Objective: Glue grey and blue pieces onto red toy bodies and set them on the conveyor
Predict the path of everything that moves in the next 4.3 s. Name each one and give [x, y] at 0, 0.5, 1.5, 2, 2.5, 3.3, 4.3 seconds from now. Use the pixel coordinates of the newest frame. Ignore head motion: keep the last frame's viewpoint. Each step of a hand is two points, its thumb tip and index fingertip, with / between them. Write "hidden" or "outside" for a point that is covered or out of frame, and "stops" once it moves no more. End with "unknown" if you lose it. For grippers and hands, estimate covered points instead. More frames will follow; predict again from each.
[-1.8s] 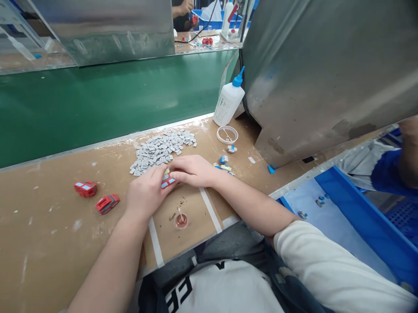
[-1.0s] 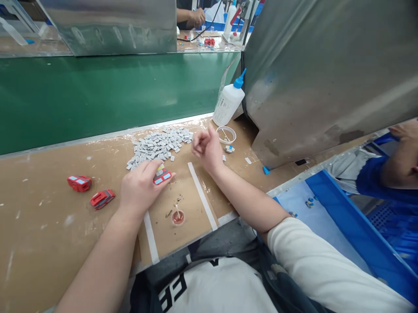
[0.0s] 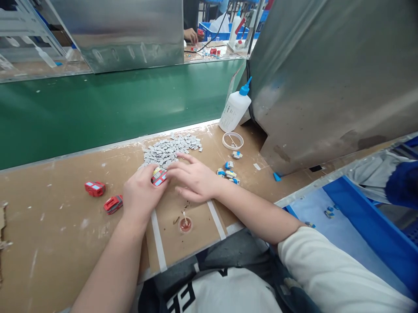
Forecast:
red toy with blue and cream top: [159, 177] [164, 179] [169, 183] [179, 190] [181, 192] [165, 183] [174, 198]
left hand: [165, 174]/[159, 170] [171, 174]/[161, 168] [179, 179]/[168, 168] [190, 191]/[176, 182] [190, 194]/[179, 185] [173, 187]/[163, 170] [187, 205]/[161, 201]
right hand: [177, 189]/[165, 180] [181, 171]/[175, 172] [180, 160]/[175, 163] [173, 212]/[159, 174] [171, 210]/[163, 181] [175, 201]/[163, 170] [174, 203]/[178, 189]

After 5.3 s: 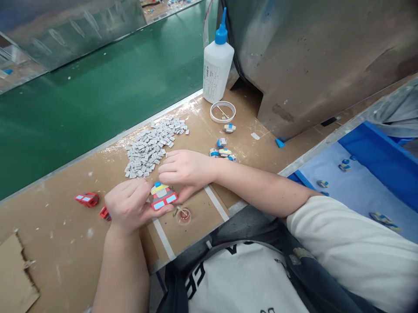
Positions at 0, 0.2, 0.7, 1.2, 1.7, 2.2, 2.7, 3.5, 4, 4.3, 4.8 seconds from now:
red toy with blue and cream top: [163, 196] [163, 195] [163, 194] [159, 184] [151, 182] [148, 185] [158, 166] [146, 77] [152, 61] stops
left hand: [174, 204]/[144, 206] [174, 205]/[145, 206] [175, 200]/[145, 204] [173, 187]/[155, 160] [163, 184]/[147, 169] [160, 186]/[143, 170] [151, 171]/[140, 160] [145, 166]/[150, 165] [148, 163]/[152, 163] [152, 169]/[159, 159] [110, 207]/[110, 194]
right hand: [165, 199]/[169, 185] [165, 200]/[169, 185] [165, 199]/[168, 184] [161, 186]/[157, 171] [173, 187]/[166, 188] [175, 174]/[172, 175] [144, 186]/[144, 169] [139, 83]/[137, 70] [115, 59]/[111, 76] [203, 156]/[189, 159] [241, 156]/[236, 155]

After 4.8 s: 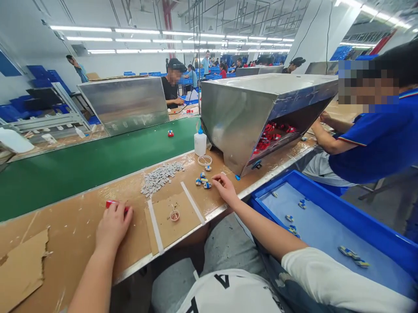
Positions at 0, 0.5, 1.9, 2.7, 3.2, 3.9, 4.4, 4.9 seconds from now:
red toy with blue and cream top: [170, 134] [170, 134] [170, 134] [186, 132] [157, 169] [169, 204] [167, 216] [166, 219]
red toy body: [126, 210] [152, 188] [165, 187] [173, 193] [171, 188] stops
left hand: [131, 207]/[130, 202] [155, 188]/[156, 186] [173, 186]/[165, 187] [173, 195]/[170, 191] [163, 185]/[152, 176] [168, 195]/[165, 184] [175, 200]/[164, 199] [174, 200]/[166, 199]
right hand: [213, 180]/[212, 181] [166, 207]/[178, 202] [175, 153]/[178, 151] [181, 131]/[184, 130] [150, 163]/[154, 162] [168, 204]/[173, 191] [170, 204]/[177, 197] [170, 205]/[178, 198]

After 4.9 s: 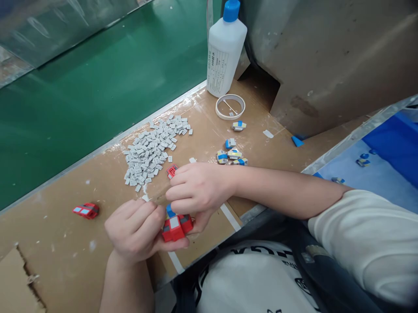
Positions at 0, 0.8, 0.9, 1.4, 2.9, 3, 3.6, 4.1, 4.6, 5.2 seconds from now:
red toy with blue and cream top: [176, 224] [173, 225] [173, 225] [175, 224] [150, 194] [146, 190] [124, 83] [136, 52] stops
red toy body: [172, 172] [172, 172] [172, 172] [172, 172] hidden hidden [174, 174] [185, 171] [165, 161] [169, 165]
left hand: [186, 235]/[167, 219] [188, 231]/[164, 223] [188, 233]/[164, 223] [187, 229]/[163, 226] [165, 194]/[144, 183] [162, 189]/[140, 174] [154, 190]/[159, 185] [182, 181]/[173, 171] [165, 182]/[153, 155] [178, 185]/[166, 158]
right hand: [177, 226]/[188, 205] [178, 227]/[186, 205] [178, 229]/[186, 206] [178, 227]/[187, 205] [160, 211]/[163, 194] [152, 206]/[158, 190] [128, 90]/[133, 83] [91, 111]/[114, 119] [182, 235]/[203, 216] [187, 223]/[203, 215]

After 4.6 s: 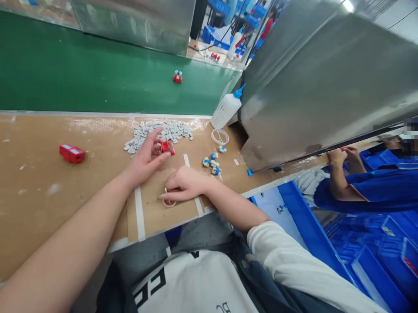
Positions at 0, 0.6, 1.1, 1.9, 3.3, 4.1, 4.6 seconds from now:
red toy body: [167, 148] [169, 152] [170, 157] [158, 155] [165, 162] [144, 144] [146, 145]
thin wooden glue stick: [167, 195] [171, 194] [176, 196] [182, 177] [176, 161] [173, 197] [172, 199]
left hand: [168, 156]/[167, 137] [177, 163]/[174, 143] [178, 168]/[176, 151] [175, 162]/[163, 147] [173, 167]/[169, 163] [161, 145]/[151, 139] [158, 148]/[148, 140]
right hand: [161, 203]/[180, 197] [169, 195]/[183, 193] [172, 196]/[187, 193] [186, 169]/[195, 175] [178, 155]/[191, 163] [169, 193]/[185, 188] [168, 151]/[169, 149]

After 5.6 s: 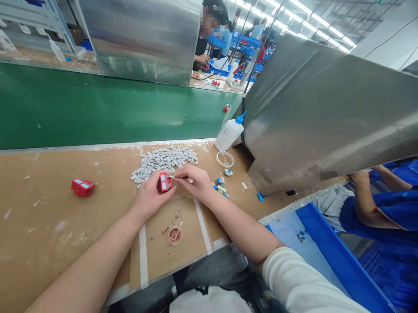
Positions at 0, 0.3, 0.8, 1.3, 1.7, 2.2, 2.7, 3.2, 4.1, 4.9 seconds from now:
small flat grey piece: [172, 177] [169, 179] [168, 180] [168, 183] [167, 181] [163, 181] [165, 182] [165, 185] [161, 179] [170, 183]
left hand: [174, 186]/[169, 180] [173, 185]/[168, 179] [172, 187]/[167, 179] [165, 185]/[166, 178] [165, 183]/[164, 176] [163, 184]/[160, 176] [163, 185]/[162, 176] [163, 189]/[162, 178] [167, 187]/[161, 175] [180, 194]/[174, 176]
right hand: [174, 179]/[174, 180] [175, 183]/[169, 181] [174, 184]/[166, 183] [169, 188]/[171, 181] [170, 185]/[171, 187] [168, 186]/[169, 188] [167, 186]/[167, 187] [166, 191]/[170, 195] [174, 196]/[186, 200] [179, 218]/[194, 213]

